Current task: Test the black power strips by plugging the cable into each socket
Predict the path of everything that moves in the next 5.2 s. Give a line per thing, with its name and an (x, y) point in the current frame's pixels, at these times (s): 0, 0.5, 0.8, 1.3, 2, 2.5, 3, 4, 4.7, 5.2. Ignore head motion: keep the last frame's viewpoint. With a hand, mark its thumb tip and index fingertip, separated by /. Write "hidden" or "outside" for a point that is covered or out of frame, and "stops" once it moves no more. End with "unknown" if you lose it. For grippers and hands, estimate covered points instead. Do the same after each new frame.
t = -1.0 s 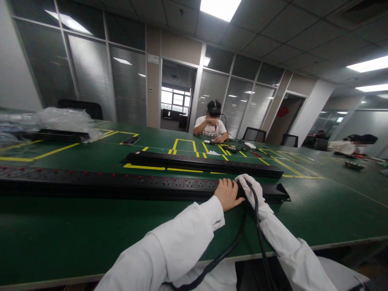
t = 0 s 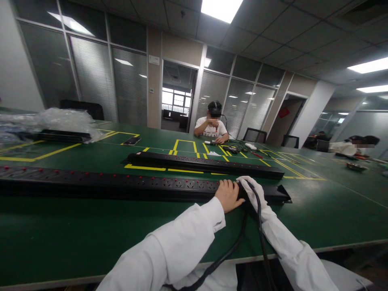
black power cable with plug: (255, 193) (255, 194) (258, 193) (262, 194) (270, 193) (272, 193) (266, 194) (262, 200) stops
left hand: (245, 200)/(236, 182) (244, 199)/(236, 182) (244, 198)/(237, 182) (243, 198)/(236, 182) (243, 198)/(236, 182) (243, 198)/(236, 182) (243, 198)/(236, 182) (242, 198)/(236, 182) (253, 201)/(244, 182) (252, 199)/(244, 182)
right hand: (243, 181)/(239, 180) (243, 182)/(240, 178) (244, 181)/(240, 178) (248, 181)/(242, 177) (255, 178)/(250, 176) (253, 179)/(247, 173) (248, 180)/(243, 177) (250, 185)/(246, 178) stops

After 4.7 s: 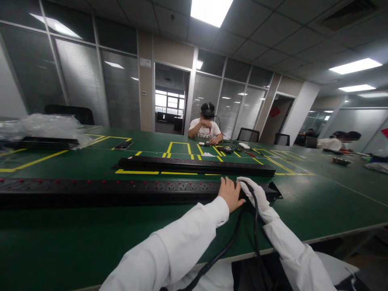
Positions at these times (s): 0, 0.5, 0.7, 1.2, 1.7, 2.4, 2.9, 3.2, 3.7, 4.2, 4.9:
right hand: (242, 185)/(239, 178) (242, 184)/(238, 178) (242, 184)/(239, 178) (242, 185)/(239, 178) (245, 184)/(245, 180) (244, 177)/(244, 179) (242, 181)/(241, 178) stops

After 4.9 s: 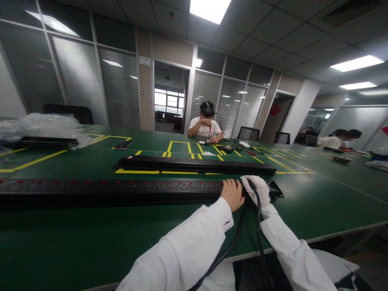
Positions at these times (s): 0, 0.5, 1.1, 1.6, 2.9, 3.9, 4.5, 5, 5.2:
black power cable with plug: (256, 193) (257, 192) (257, 192) (258, 191) (256, 193) (281, 191) (269, 193) (266, 196) (266, 196)
right hand: (244, 179)/(243, 177) (244, 179)/(242, 177) (244, 180)/(243, 177) (244, 178)/(243, 177) (243, 179)/(243, 178) (266, 171)/(258, 169) (251, 178)/(247, 174) (251, 181)/(248, 177) (251, 182)/(249, 177)

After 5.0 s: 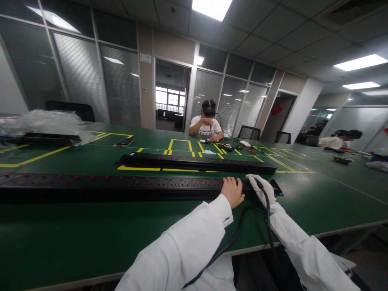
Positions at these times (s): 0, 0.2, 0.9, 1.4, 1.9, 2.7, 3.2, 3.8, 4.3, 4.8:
left hand: (245, 194)/(239, 178) (245, 194)/(239, 178) (256, 192)/(246, 177) stops

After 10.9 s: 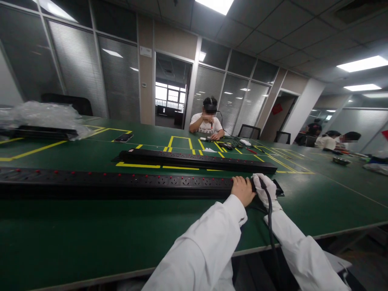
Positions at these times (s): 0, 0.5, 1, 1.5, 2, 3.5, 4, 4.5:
black power cable with plug: (267, 192) (273, 188) (272, 190) (272, 192) (270, 194) (215, 187) (120, 174) (179, 165)
long black power strip with red indicators: (135, 184) (135, 184) (135, 184) (135, 184) (135, 184) (124, 182) (179, 180) (228, 177)
left hand: (257, 192)/(247, 177) (257, 192)/(248, 177) (258, 192)/(248, 178) (256, 193)/(248, 177) (234, 206)/(233, 184) (175, 187)/(163, 175) unknown

